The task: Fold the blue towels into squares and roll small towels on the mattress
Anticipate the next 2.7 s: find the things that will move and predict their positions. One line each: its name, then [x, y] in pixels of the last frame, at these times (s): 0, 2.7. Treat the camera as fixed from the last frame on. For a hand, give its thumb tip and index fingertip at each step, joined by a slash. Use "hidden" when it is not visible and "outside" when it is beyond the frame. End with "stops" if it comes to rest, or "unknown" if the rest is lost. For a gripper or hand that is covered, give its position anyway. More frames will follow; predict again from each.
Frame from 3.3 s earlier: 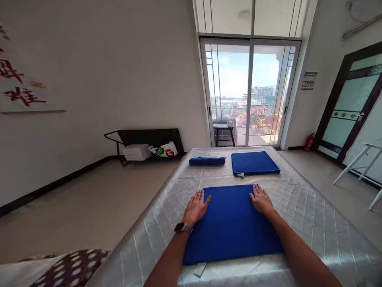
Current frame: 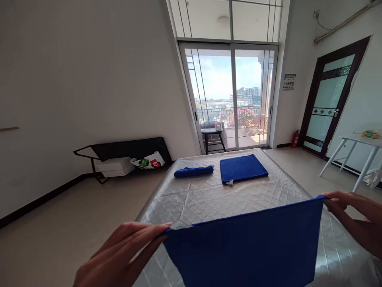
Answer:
folded blue towel with white tag: [248, 246] [233, 222]
folded blue towel with white tag: [242, 168] [232, 232]
left hand: [166, 231]/[176, 213] [186, 237]/[181, 232]
right hand: [323, 201]/[315, 191] [278, 238]/[274, 221]

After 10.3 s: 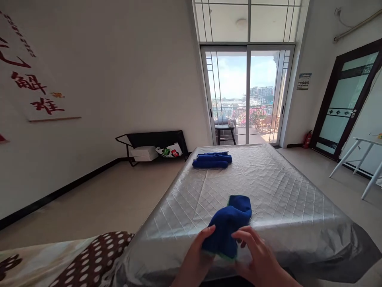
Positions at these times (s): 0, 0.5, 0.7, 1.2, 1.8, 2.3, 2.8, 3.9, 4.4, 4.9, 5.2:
blue towel with green trim: [230, 226] [242, 219] [243, 219] [242, 221] [242, 227] [242, 227] [243, 224] [244, 238] [240, 242] [233, 250] [239, 190]
left hand: [211, 225]/[214, 225] [238, 247]/[238, 226] [236, 248]/[232, 239] [240, 252]/[241, 251] [237, 262]/[241, 251] [241, 275]/[242, 251] [244, 270]/[242, 259] outside unknown
right hand: [234, 258]/[230, 239] [243, 251]/[233, 253] [243, 255]/[231, 255] [239, 260]/[237, 261] [245, 260]/[246, 268] [242, 257]/[244, 265] [241, 272]/[241, 272] outside unknown

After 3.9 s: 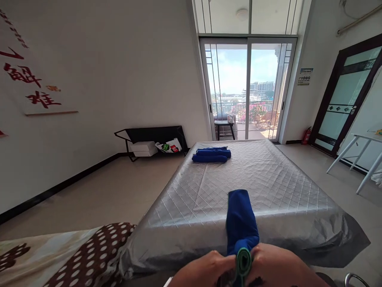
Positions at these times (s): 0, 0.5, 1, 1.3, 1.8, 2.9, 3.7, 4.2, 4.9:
blue towel with green trim: [242, 227] [238, 229] [230, 233] [237, 180] [229, 175] [235, 193] stops

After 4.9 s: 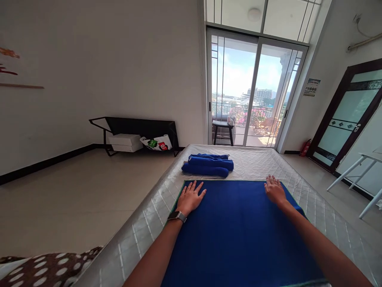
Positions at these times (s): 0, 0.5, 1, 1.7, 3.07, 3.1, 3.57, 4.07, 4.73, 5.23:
right hand: [263, 184]/[263, 176] [249, 191]/[250, 183] [271, 185]/[272, 177] [277, 198]/[279, 190] [276, 184]/[278, 178] [276, 184]/[278, 178] [230, 197]/[231, 186] unknown

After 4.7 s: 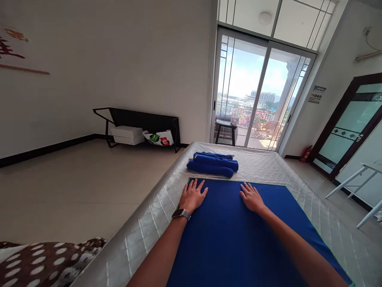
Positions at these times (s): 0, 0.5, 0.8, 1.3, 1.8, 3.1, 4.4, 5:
right hand: [244, 195]/[246, 189] [284, 188]/[287, 184] [277, 187]/[276, 179] [241, 202]/[245, 191] [283, 202]/[284, 196] [272, 229]/[270, 211] [272, 190]/[271, 183] [298, 203]/[296, 196]

